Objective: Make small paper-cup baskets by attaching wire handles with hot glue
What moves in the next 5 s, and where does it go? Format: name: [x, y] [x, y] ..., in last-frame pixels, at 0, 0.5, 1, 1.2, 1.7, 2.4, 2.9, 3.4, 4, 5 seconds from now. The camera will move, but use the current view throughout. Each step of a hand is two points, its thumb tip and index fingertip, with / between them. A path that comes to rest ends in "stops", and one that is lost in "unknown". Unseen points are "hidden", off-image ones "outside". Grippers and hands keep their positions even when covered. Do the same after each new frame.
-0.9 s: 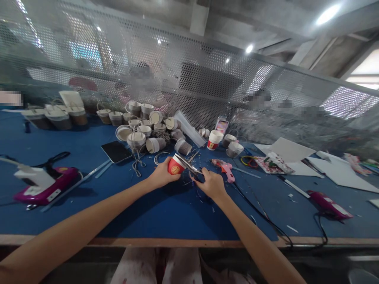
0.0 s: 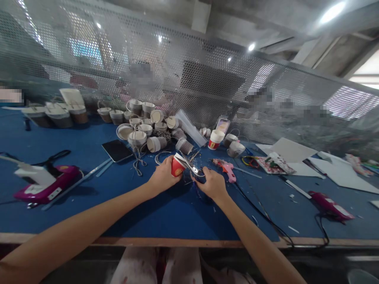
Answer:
left hand: [180, 174]/[175, 156] [182, 172]/[177, 155] [183, 177]/[179, 167] [181, 175]/[177, 164] [181, 176]/[177, 162] [177, 173]/[175, 156] [181, 172]/[175, 150] [182, 176]/[177, 162] [178, 175]/[174, 157] [178, 171]/[174, 155]

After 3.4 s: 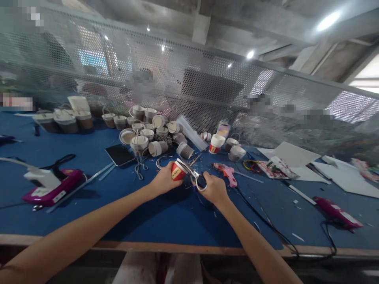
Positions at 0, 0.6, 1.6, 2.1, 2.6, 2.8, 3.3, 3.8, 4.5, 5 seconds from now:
blue-handled scissors: [194, 174] [194, 174] [194, 173] [194, 173] [194, 172] [195, 174] [198, 172] [211, 165] [200, 173] [199, 171]
left hand: [182, 181]/[178, 167] [178, 179]/[175, 161] [179, 176]/[175, 159] [180, 176]/[176, 163] [179, 175]/[174, 162] [181, 177]/[177, 164] [184, 182]/[182, 166] stops
right hand: [195, 181]/[203, 179] [194, 181]/[203, 176] [194, 181]/[203, 180] [194, 180]/[202, 179] [194, 182]/[203, 179] [192, 182]/[201, 177] [197, 175]/[206, 177] [207, 169]/[209, 171] [198, 179]/[204, 175] [198, 178]/[203, 171]

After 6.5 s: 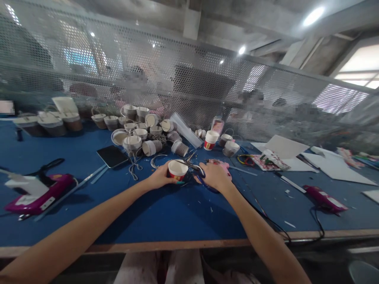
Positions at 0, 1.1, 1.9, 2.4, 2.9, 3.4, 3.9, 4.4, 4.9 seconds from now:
left hand: [178, 182]/[178, 163] [181, 183]/[180, 164] [180, 183]/[180, 164] [179, 183]/[181, 161] [181, 185]/[181, 164] stops

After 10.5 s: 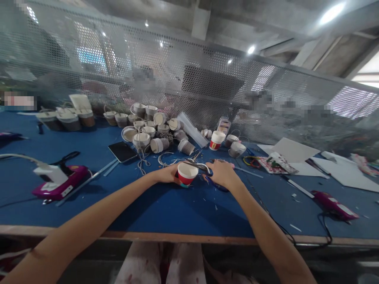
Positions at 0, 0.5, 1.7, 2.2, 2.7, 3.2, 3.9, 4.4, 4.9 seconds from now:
red and white paper cup: [187, 174] [187, 173] [186, 173] [187, 173] [187, 174] [187, 172] [179, 165] [178, 161] [176, 160]
blue-handled scissors: [203, 167] [204, 168] [203, 168] [204, 167] [203, 168] [211, 162] [205, 166] [206, 167] [198, 168]
left hand: [183, 187]/[191, 165] [185, 186]/[188, 161] [185, 187]/[189, 162] [185, 185]/[192, 166] [183, 185]/[191, 168] [186, 185]/[189, 163] [184, 169]/[184, 162] [182, 165]/[180, 156] [183, 166]/[180, 156]
right hand: [202, 174]/[209, 169] [204, 174]/[210, 169] [202, 174]/[209, 170] [202, 176]/[210, 173] [200, 175]/[208, 172] [207, 165]/[214, 165] [200, 167]/[206, 171] [200, 166]/[206, 170] [194, 171]/[201, 173]

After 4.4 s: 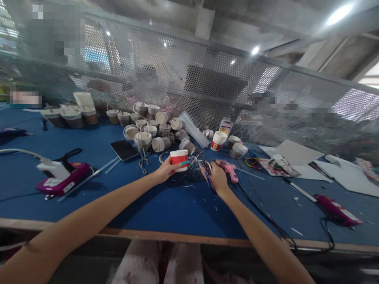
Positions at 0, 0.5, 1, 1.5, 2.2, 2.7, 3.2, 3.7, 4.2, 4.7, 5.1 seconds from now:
red and white paper cup: [179, 161] [177, 160] [180, 161] [183, 162] [181, 164] [184, 167] stops
blue-handled scissors: [207, 167] [199, 168] [201, 168] [207, 165] [209, 164] [208, 163] [207, 165] [205, 167] stops
left hand: [183, 164]/[181, 156] [184, 165]/[181, 155] [183, 168]/[182, 157] [186, 173]/[183, 157] [187, 175]/[179, 154] [187, 178]/[179, 150] [185, 178]/[185, 159] stops
right hand: [202, 166]/[207, 171] [195, 171]/[202, 174] [197, 171]/[204, 173] [202, 165]/[209, 168] [206, 163]/[211, 167] [204, 166]/[211, 168] [205, 170]/[211, 168] [203, 172]/[209, 169] [201, 174]/[209, 169] [202, 172]/[208, 170] [202, 171]/[209, 170]

